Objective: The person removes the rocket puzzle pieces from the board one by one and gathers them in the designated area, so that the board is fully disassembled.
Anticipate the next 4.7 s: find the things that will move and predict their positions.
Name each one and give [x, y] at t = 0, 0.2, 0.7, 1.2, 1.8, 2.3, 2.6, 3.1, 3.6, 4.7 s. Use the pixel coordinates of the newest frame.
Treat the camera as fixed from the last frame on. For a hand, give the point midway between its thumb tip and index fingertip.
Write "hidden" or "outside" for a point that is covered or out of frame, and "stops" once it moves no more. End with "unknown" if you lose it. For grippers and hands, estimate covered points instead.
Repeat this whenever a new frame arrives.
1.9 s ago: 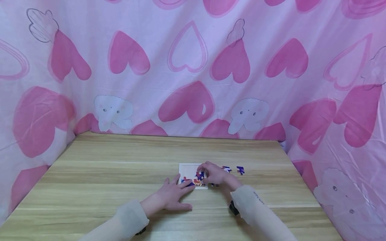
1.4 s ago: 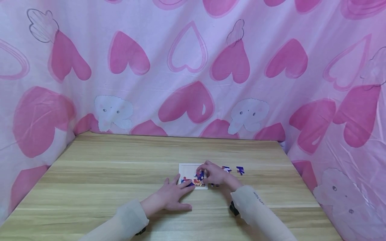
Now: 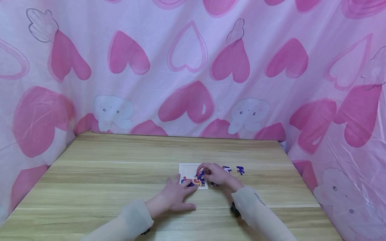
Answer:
purple, red and white puzzle piece: [200, 175] [200, 175] [200, 175] [201, 173] [209, 172] [225, 174] [235, 178] [243, 182] stops
right hand: [201, 175] [201, 175] [202, 175] [203, 174] [210, 173] [229, 176] [238, 178] [247, 181] stops

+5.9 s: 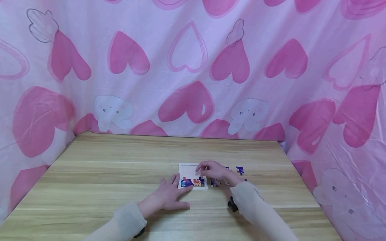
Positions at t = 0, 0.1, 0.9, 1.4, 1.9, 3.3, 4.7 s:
blue and red corner puzzle piece: [185, 182] [185, 182] [184, 182] [184, 182] [185, 182] [199, 180] [216, 197]
right hand: [198, 174] [196, 174] [187, 178] [187, 179] [186, 179] [200, 176] [217, 190]

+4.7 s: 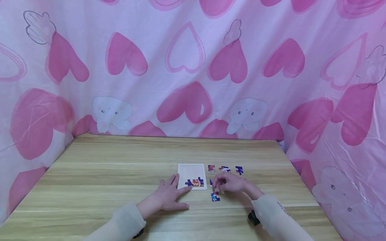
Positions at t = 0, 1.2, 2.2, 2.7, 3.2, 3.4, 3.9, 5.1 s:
purple and orange edge puzzle piece: [191, 183] [191, 183] [191, 183] [191, 184] [191, 183] [191, 183] [193, 181] [226, 192]
right hand: [216, 190] [195, 184] [195, 185] [195, 185] [195, 185] [194, 184] [196, 181] [229, 190]

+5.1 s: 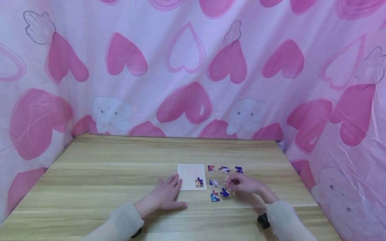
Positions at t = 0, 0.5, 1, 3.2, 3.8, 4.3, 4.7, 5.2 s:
purple and yellow corner puzzle piece: [199, 182] [199, 182] [199, 182] [201, 180] [203, 179] [209, 179] [219, 184] [236, 190]
right hand: [229, 191] [233, 194] [232, 189] [199, 183] [201, 180] [208, 180] [219, 186] [237, 192]

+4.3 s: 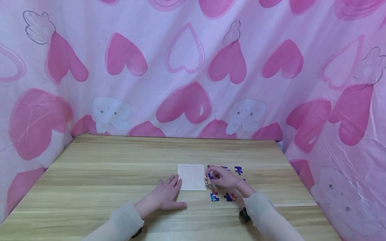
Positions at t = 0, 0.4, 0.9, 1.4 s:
purple and yellow corner puzzle piece: [209, 179] [219, 183] [236, 190] hidden
right hand: [208, 180] [219, 185] [237, 192] unknown

